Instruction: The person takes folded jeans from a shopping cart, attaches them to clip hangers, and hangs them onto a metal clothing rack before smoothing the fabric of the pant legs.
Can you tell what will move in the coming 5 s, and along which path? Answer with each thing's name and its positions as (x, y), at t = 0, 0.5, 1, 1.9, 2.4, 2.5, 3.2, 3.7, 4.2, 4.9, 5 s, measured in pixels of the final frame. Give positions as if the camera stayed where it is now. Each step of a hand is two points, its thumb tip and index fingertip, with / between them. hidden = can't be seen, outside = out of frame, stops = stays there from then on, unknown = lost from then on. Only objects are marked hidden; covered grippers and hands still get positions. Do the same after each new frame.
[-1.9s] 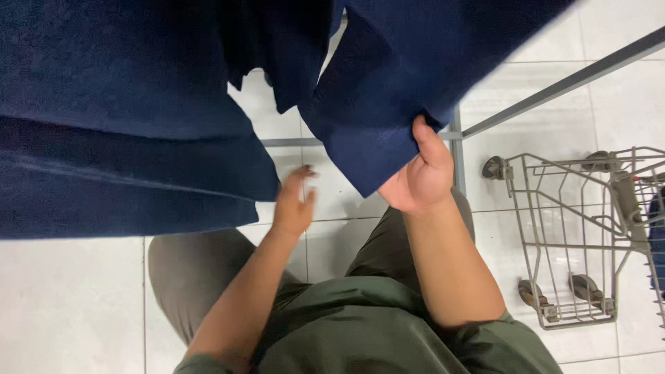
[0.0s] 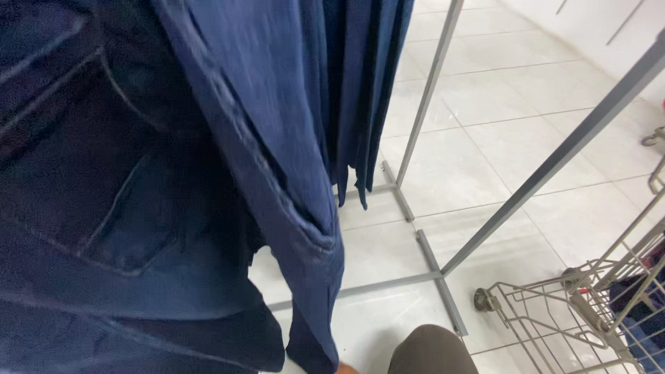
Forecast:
dark navy jeans on a hanger: hidden (216, 152) (216, 152) (193, 5) outside hidden outside stops

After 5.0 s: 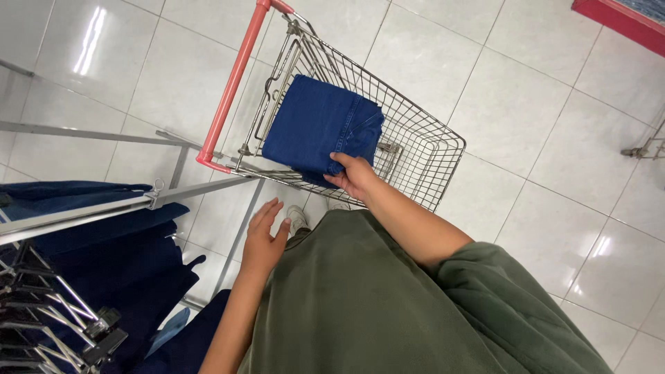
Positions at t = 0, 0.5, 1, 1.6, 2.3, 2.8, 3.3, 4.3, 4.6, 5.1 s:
blue jeans with tags: (323, 129) (324, 170) (297, 204) (309, 206) (263, 227) (268, 231) (261, 281) outside outside outside
left hand: (288, 220)/(282, 203) (314, 212)/(319, 184) (265, 213)/(259, 206) (269, 215)/(238, 199) (243, 264)/(259, 241) (244, 271)/(258, 246) (232, 290)/(247, 269) outside outside outside
right hand: (329, 151)/(333, 155) (329, 195)/(329, 189) (348, 188)/(362, 155) (342, 208)/(354, 217) (315, 208)/(307, 191) (328, 211)/(320, 202) (303, 258)/(296, 253) outside outside outside

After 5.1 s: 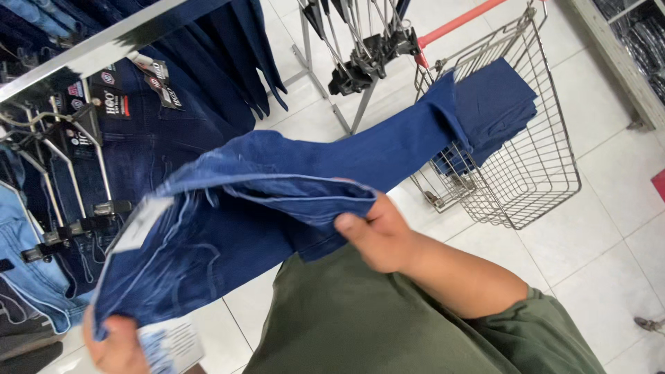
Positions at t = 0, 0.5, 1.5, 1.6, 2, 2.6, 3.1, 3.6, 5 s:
blue jeans with tags: (249, 208) (232, 243) (290, 207) (291, 204) (302, 205) (290, 225) (279, 228) (278, 226) (296, 236)
metal hanger with black clips: (317, 23) (317, 23) (317, 23) (317, 23) (317, 23) (319, 19) (286, 41) (251, 114) (317, 219)
left hand: (110, 319)/(99, 300) (96, 309)/(114, 279) (204, 252)/(211, 248) (218, 250)/(221, 247) (243, 249)/(245, 245) (246, 267)/(247, 261) (234, 273)/(237, 265) (237, 262)/(242, 257) (252, 256)/(264, 259)
right hand: (340, 220)/(316, 206) (367, 178)/(359, 164) (379, 155)/(374, 165) (388, 150)/(383, 159) (372, 141)/(374, 129) (352, 93)/(356, 72) (336, 94)/(343, 69) (337, 131)/(333, 103) (397, 187)/(386, 173)

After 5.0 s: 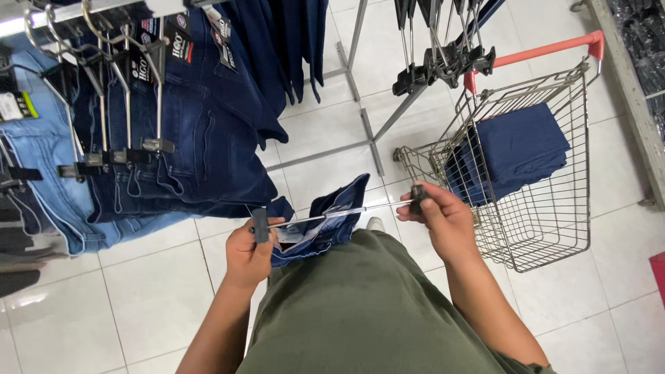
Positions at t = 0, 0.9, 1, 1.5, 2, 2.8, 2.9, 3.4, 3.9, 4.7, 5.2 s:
blue jeans with tags: (317, 223) (395, 225) (406, 219) (441, 224) (445, 221) (380, 191) (371, 189) (358, 188) (379, 191) (380, 185) (374, 190)
metal hanger with black clips: (338, 213) (413, 206) (427, 205) (483, 186) (523, 197) (413, 210) (404, 210) (393, 216) (401, 213) (398, 223) (387, 219)
left hand: (271, 232)/(280, 238) (378, 222)/(386, 237) (397, 222)/(396, 240) (417, 238)/(406, 250) (408, 233)/(412, 231) (354, 239)/(352, 233) (345, 243)/(343, 236) (338, 244)/(337, 236) (347, 242)/(348, 236) (352, 243)/(346, 235) (346, 253)/(342, 241)
right hand: (426, 201)/(418, 185) (421, 233)/(405, 204) (410, 240)/(392, 208) (507, 162)/(497, 138) (539, 163)/(526, 140) (379, 228)/(371, 206) (367, 231)/(358, 211) (354, 238)/(347, 222) (363, 246)/(355, 230) (366, 248)/(356, 225) (356, 257)/(347, 230)

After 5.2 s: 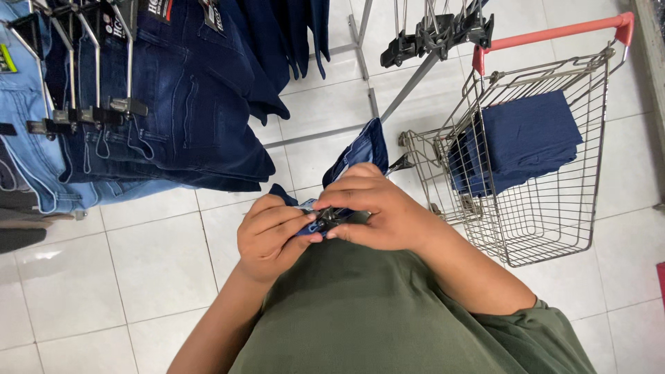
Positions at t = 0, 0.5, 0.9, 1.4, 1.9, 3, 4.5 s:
blue jeans with tags: (351, 166) (350, 177) (350, 178) (347, 186) (340, 185) (318, 196) (355, 189)
metal hanger with black clips: (364, 197) (350, 210) (351, 212) (352, 208) (345, 189) (302, 201) (315, 177)
left hand: (316, 229)/(312, 217) (327, 221)/(323, 215) (330, 225)/(325, 216) (332, 218)/(330, 208) (284, 236)/(282, 219) (172, 236)/(186, 225) (357, 196)/(358, 163)
right hand: (325, 235)/(316, 205) (329, 231)/(326, 209) (331, 233)/(324, 211) (332, 228)/(329, 200) (432, 185)/(433, 187) (394, 194)/(404, 176) (366, 194)/(386, 193)

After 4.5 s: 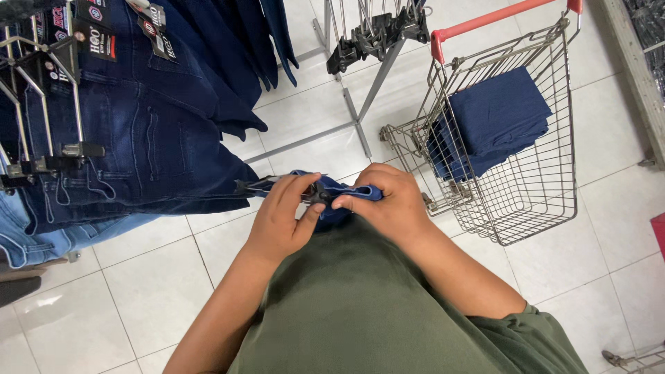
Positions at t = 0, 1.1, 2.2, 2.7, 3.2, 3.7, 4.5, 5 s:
metal hanger with black clips: (281, 191) (288, 210) (291, 208) (296, 217) (289, 211) (289, 191) (299, 186) (289, 172)
left hand: (326, 204)/(321, 172) (321, 217)/(318, 194) (330, 212)/(331, 193) (340, 222)/(338, 199) (335, 215)/(335, 196) (301, 218)/(277, 205) (321, 193)/(329, 185) (288, 197)/(301, 210)
right hand: (334, 200)/(354, 196) (349, 204)/(351, 201) (348, 215)/(349, 211) (347, 214)/(346, 211) (351, 216)/(349, 203) (356, 197)/(357, 191) (368, 207)/(372, 203) (370, 194)/(373, 192)

